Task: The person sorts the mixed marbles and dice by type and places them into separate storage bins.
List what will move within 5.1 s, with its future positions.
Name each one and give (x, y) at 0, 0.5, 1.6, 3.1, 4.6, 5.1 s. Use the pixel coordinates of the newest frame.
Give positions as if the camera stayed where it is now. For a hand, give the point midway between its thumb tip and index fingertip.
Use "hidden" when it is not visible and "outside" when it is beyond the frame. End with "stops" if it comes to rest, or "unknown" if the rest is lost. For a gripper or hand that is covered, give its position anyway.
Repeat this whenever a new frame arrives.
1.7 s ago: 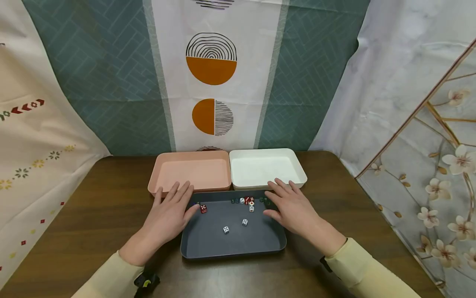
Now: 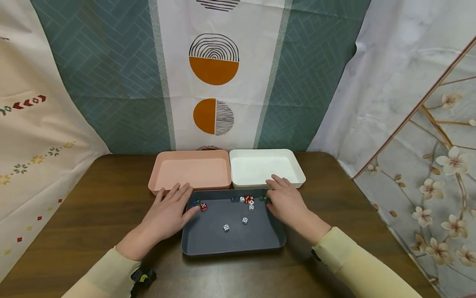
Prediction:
green glass marble: (266, 199) (266, 199) (266, 199) (256, 172) (249, 161) (246, 161)
right hand: (268, 203) (268, 204) (266, 200) (256, 175) (247, 162) (244, 164)

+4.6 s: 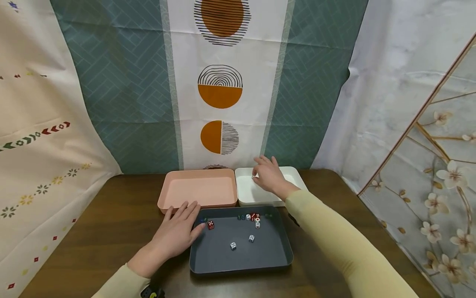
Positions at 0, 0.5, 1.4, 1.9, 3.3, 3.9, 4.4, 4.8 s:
green glass marble: (254, 176) (250, 177) (247, 179) (245, 180) (239, 193) stops
right hand: (252, 178) (249, 180) (246, 183) (245, 183) (246, 180) (249, 182) (255, 187) (260, 192)

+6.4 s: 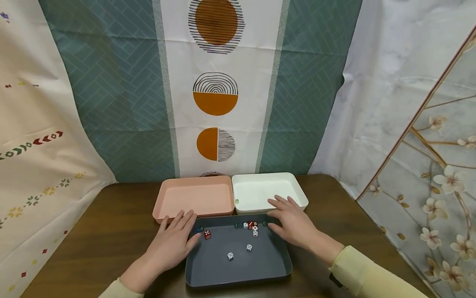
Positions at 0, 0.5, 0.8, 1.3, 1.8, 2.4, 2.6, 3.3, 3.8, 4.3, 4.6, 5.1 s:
green glass marble: (268, 223) (268, 223) (268, 223) (268, 223) (268, 223) (269, 224) (269, 223) (268, 222) (267, 217) (266, 214) (265, 210) (264, 203)
right hand: (267, 221) (267, 225) (267, 227) (267, 230) (269, 230) (270, 230) (269, 230) (267, 226) (267, 222) (265, 216) (265, 213) (264, 205)

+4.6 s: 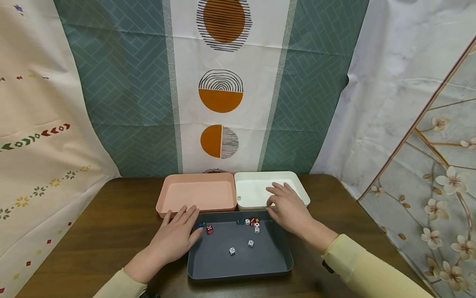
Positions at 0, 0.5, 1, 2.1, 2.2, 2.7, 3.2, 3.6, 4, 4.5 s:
green glass marble: (268, 207) (267, 201) (265, 196) (262, 190) (261, 189) (258, 188) (256, 188) (255, 190) (253, 191) (250, 192)
right hand: (267, 210) (267, 203) (264, 198) (261, 191) (261, 190) (257, 189) (255, 189) (254, 190) (252, 192) (249, 194)

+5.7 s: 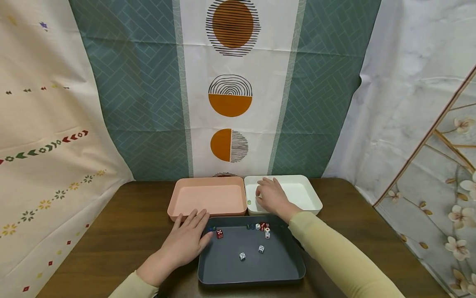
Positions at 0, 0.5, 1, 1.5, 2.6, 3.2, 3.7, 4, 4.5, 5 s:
right hand: (256, 198) (258, 197) (263, 196) (266, 198) (272, 212) (275, 220) (279, 225) (279, 228) stops

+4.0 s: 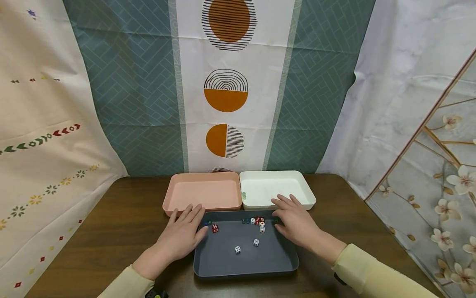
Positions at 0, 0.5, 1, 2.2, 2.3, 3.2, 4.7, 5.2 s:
green glass marble: (274, 221) (274, 221) (274, 221) (276, 222) (276, 222) (275, 220) (273, 211) (273, 207)
right hand: (274, 222) (275, 223) (276, 224) (277, 226) (277, 227) (276, 224) (273, 214) (273, 209)

